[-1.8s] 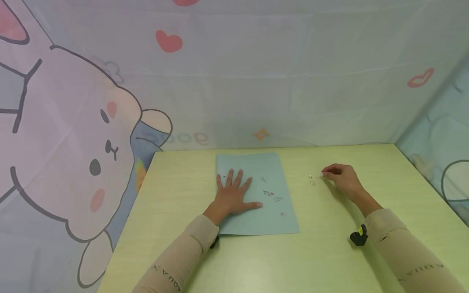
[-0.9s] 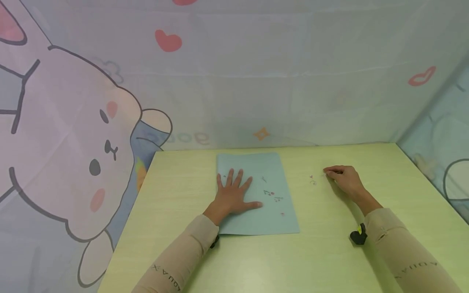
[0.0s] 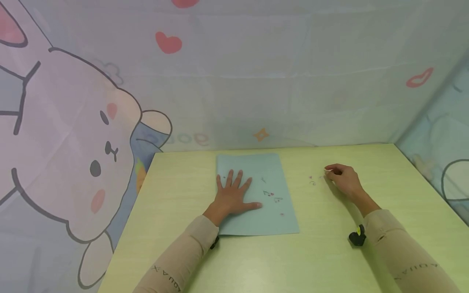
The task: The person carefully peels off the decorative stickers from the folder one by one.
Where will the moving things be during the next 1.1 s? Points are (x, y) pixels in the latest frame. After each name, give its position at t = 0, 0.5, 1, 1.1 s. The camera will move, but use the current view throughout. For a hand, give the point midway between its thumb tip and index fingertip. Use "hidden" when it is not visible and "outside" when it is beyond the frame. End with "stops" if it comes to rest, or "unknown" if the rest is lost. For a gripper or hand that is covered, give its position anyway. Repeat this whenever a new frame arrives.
right hand: (318, 169) (300, 167) (282, 169) (279, 169)

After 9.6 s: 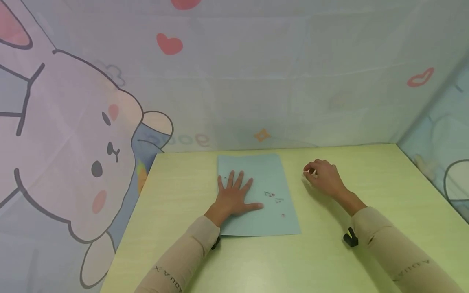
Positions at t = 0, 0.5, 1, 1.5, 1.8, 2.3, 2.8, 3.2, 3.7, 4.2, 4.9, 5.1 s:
right hand: (298, 171) (285, 178) (275, 184) (267, 186) (266, 189) (265, 190) (266, 191) (265, 192) (266, 190) (265, 191) (267, 184) (269, 184)

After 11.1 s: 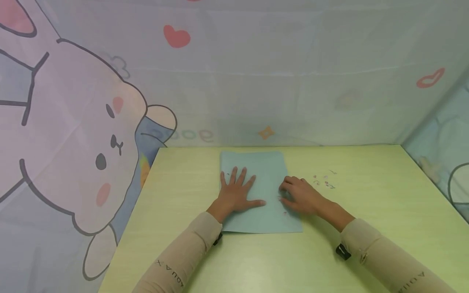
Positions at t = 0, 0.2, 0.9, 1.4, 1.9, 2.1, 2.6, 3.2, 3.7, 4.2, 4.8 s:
blue-gray patterned sticker: (281, 198) (281, 198) (281, 198) (281, 198) (282, 198) (282, 198) (282, 198) (285, 193) (286, 191) (290, 190) (296, 189)
right hand: (276, 193) (276, 195) (277, 196) (278, 195) (278, 195) (278, 195) (278, 194) (280, 190) (282, 187) (286, 186) (291, 184)

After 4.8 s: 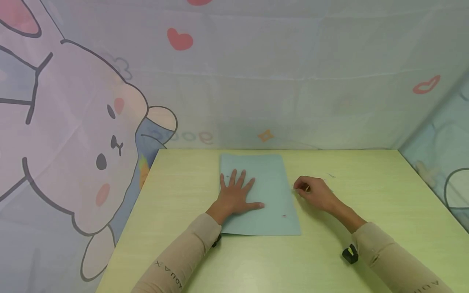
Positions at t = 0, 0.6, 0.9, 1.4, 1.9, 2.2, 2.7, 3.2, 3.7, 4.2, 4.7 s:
blue-gray patterned sticker: (295, 191) (301, 186) (307, 183) (324, 181) (338, 183) (340, 186) stops
right hand: (290, 187) (297, 183) (302, 179) (320, 176) (334, 180) (334, 182) (336, 181) (337, 179) (317, 180) (291, 196) (281, 208)

